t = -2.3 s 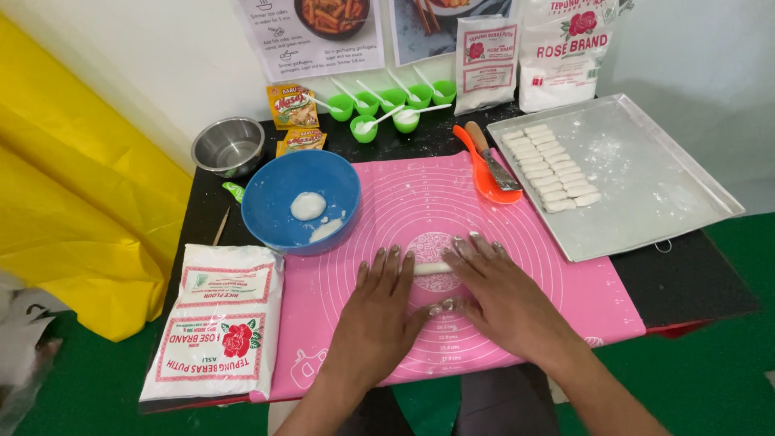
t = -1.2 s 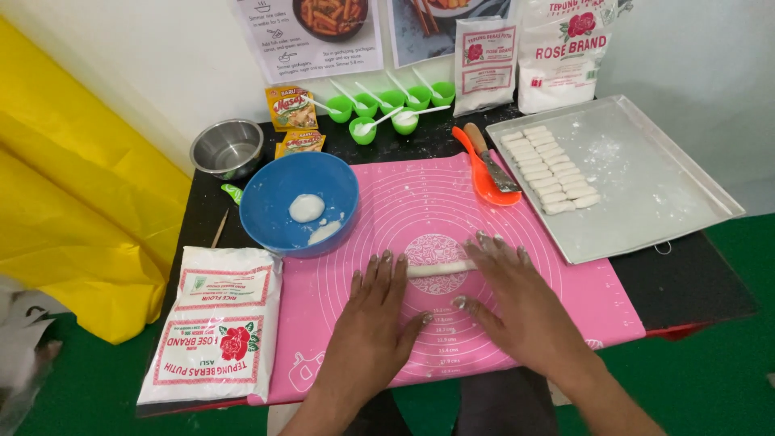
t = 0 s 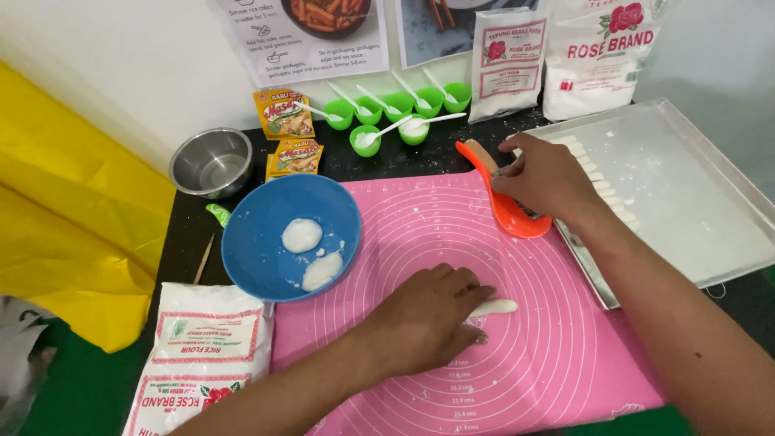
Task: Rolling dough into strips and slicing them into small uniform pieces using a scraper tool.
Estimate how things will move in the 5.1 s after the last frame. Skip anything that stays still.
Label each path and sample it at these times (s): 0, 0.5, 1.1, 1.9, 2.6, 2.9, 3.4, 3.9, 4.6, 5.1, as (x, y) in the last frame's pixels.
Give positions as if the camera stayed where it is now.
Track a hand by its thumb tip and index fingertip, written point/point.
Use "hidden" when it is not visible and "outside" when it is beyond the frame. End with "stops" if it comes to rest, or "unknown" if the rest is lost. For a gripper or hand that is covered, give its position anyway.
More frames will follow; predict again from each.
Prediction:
metal scraper with wooden handle: (494, 171) (525, 138) (496, 218) (494, 230) (495, 218) (494, 215) (491, 212) (492, 229) (506, 207) (498, 235)
left hand: (481, 338)/(493, 299) (481, 336)/(491, 305) (475, 313)/(476, 295) (469, 301)/(479, 291) (470, 294)/(484, 265) (469, 289)/(485, 257) (463, 284)/(481, 252) (465, 304)/(479, 283) (466, 313)/(472, 288) (470, 320)/(480, 291)
right hand: (500, 181)/(500, 150) (511, 152)/(506, 138) (488, 233)/(490, 220) (485, 248)/(484, 231) (486, 235)/(484, 219) (487, 230)/(483, 209) (487, 227)/(481, 206) (484, 246)/(484, 230) (494, 223)/(496, 205) (489, 253)/(493, 242)

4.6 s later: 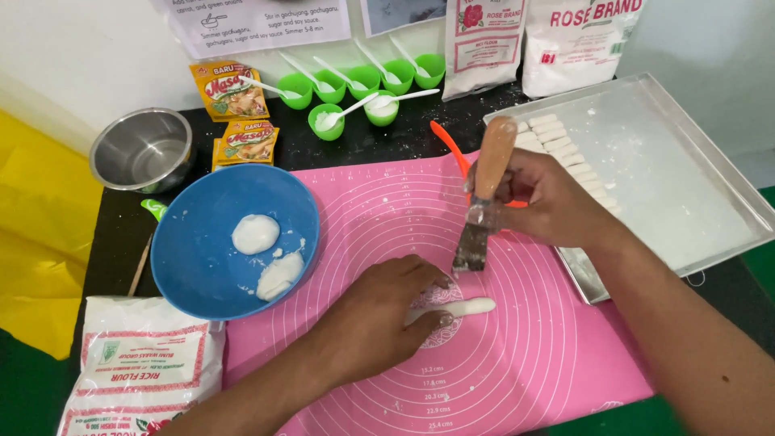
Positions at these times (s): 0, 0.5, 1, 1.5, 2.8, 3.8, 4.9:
metal scraper with wooden handle: (483, 199) (474, 231) (473, 234) (456, 246) (443, 243) (421, 234) (394, 253)
left hand: (441, 316)/(447, 288) (445, 325)/(456, 291) (447, 327)/(457, 291) (437, 326)/(448, 299) (418, 292)/(430, 260) (416, 247)/(423, 203) (388, 241)/(396, 230)
right hand: (470, 215)/(472, 195) (465, 249)/(470, 236) (464, 251)/(468, 239) (451, 262)/(436, 234) (439, 259)/(427, 236) (427, 257)/(420, 217) (415, 280)/(405, 236)

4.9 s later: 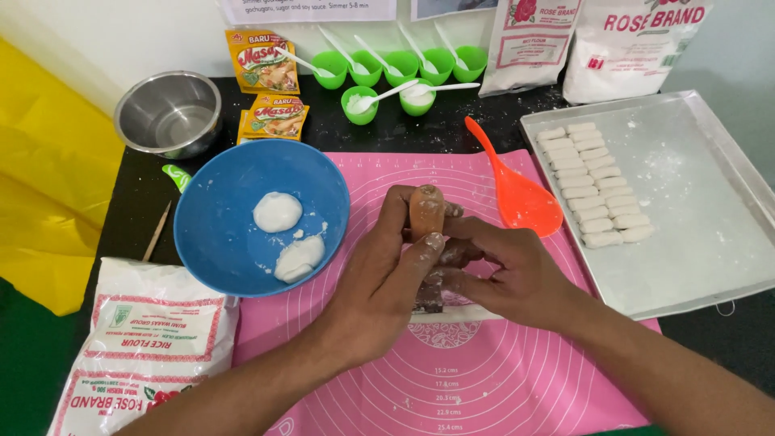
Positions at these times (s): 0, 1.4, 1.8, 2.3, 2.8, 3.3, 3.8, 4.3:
metal scraper with wooden handle: (427, 248) (423, 243) (407, 246) (425, 245) (509, 205) (512, 239) (513, 260) (515, 275)
left hand: (430, 235)/(438, 224) (420, 219)/(438, 219) (399, 210)/(423, 214) (392, 223)/(424, 175) (457, 267)/(478, 251) (456, 263)/(438, 284) (454, 294)/(452, 301) (438, 297)/(464, 294)
right hand: (442, 278)/(436, 232) (426, 299)/(421, 254) (422, 297)/(410, 258) (430, 288)/(425, 252) (495, 237)/(494, 204) (500, 264)/(496, 253) (500, 289)/(515, 280) (497, 308)/(499, 299)

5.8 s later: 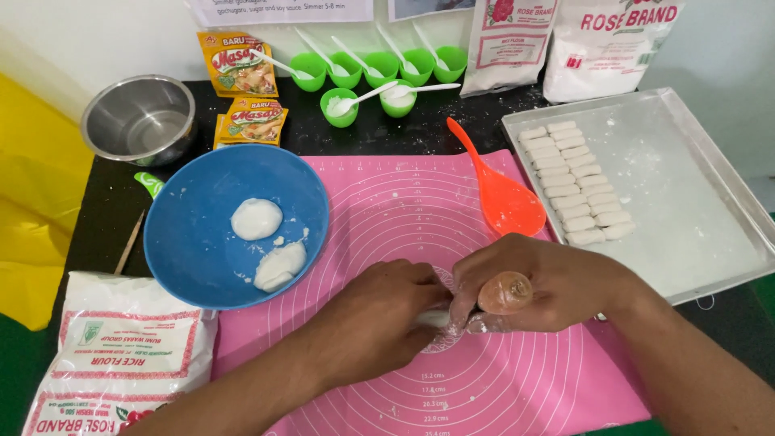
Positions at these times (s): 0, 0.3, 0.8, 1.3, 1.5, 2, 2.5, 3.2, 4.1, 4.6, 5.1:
metal scraper with wooden handle: (490, 303) (490, 299) (480, 263) (458, 292) (457, 296) (455, 304) (446, 312) (454, 272) (399, 297) (402, 299) (403, 309)
left hand: (433, 331)/(455, 316) (435, 330)/(453, 314) (415, 267)/(441, 260) (420, 260)/(437, 277) (420, 261)/(437, 276) (420, 263)/(439, 272) (411, 262)/(435, 266) (390, 216)/(441, 224) (364, 206)/(448, 233) (372, 207)/(451, 238) (374, 210)/(454, 243)
right hand: (469, 329)/(451, 333) (468, 324)/(450, 325) (466, 289)/(467, 300) (442, 318)/(424, 317) (443, 325)/(417, 316) (440, 326)/(417, 318) (440, 314)/(411, 321) (435, 296)/(414, 299) (382, 319)/(393, 330) (385, 324)/(391, 333) (393, 327)/(400, 335)

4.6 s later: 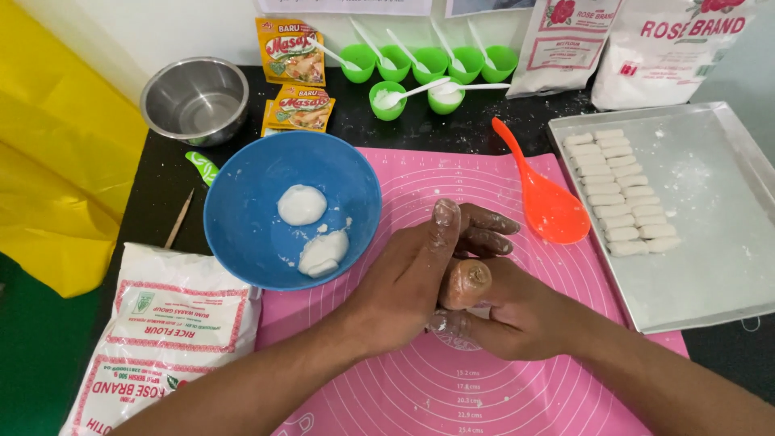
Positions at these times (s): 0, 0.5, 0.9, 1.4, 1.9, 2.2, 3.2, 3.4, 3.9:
metal scraper with wooden handle: (455, 294) (450, 304) (469, 279) (553, 194) (554, 211) (556, 198) (557, 196) (562, 194) (555, 196)
left hand: (449, 201)/(511, 238) (452, 203)/(516, 243) (452, 206)/(511, 212) (489, 273)/(503, 261) (449, 284)/(461, 286) (461, 274)/(496, 260) (458, 280)/(492, 225) stops
right hand: (438, 317)/(442, 326) (439, 321)/(445, 329) (446, 291)/(438, 288) (534, 211)/(536, 177) (538, 232)/(536, 206) (542, 222)/(541, 191) (537, 213)/(554, 183) (541, 206)/(557, 187) (536, 211)/(549, 181)

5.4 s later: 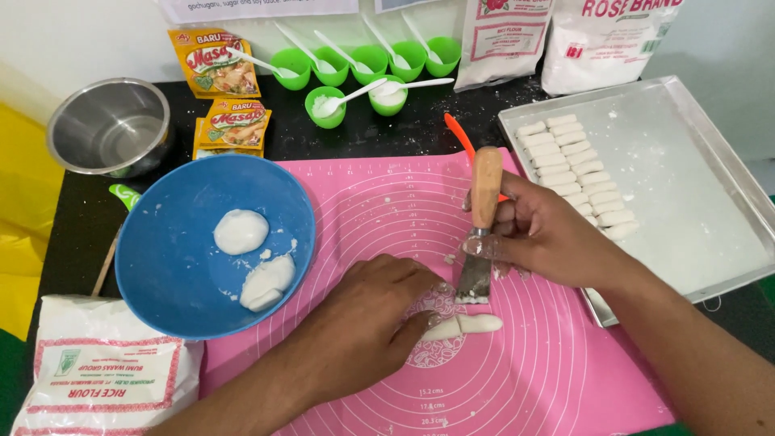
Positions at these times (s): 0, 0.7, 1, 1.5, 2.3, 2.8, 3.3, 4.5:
metal scraper with wooden handle: (481, 228) (478, 238) (479, 244) (477, 258) (488, 298) (503, 214) (478, 226) (468, 235)
small white dough piece: (481, 323) (481, 323) (483, 327) (486, 341) (518, 378) (452, 321) stops
left hand: (423, 318)/(443, 303) (425, 318)/(445, 302) (424, 321)/(445, 301) (426, 321)/(446, 300) (426, 319)/(446, 298) (418, 306)/(458, 261) (442, 334)/(453, 284) (455, 321)/(453, 279)
right hand: (472, 248)/(467, 215) (469, 255)/(467, 229) (468, 264)/(473, 242) (464, 283)/(476, 261) (487, 314)/(477, 292) (492, 237)/(485, 202) (467, 243)/(469, 215) (462, 251)/(456, 217)

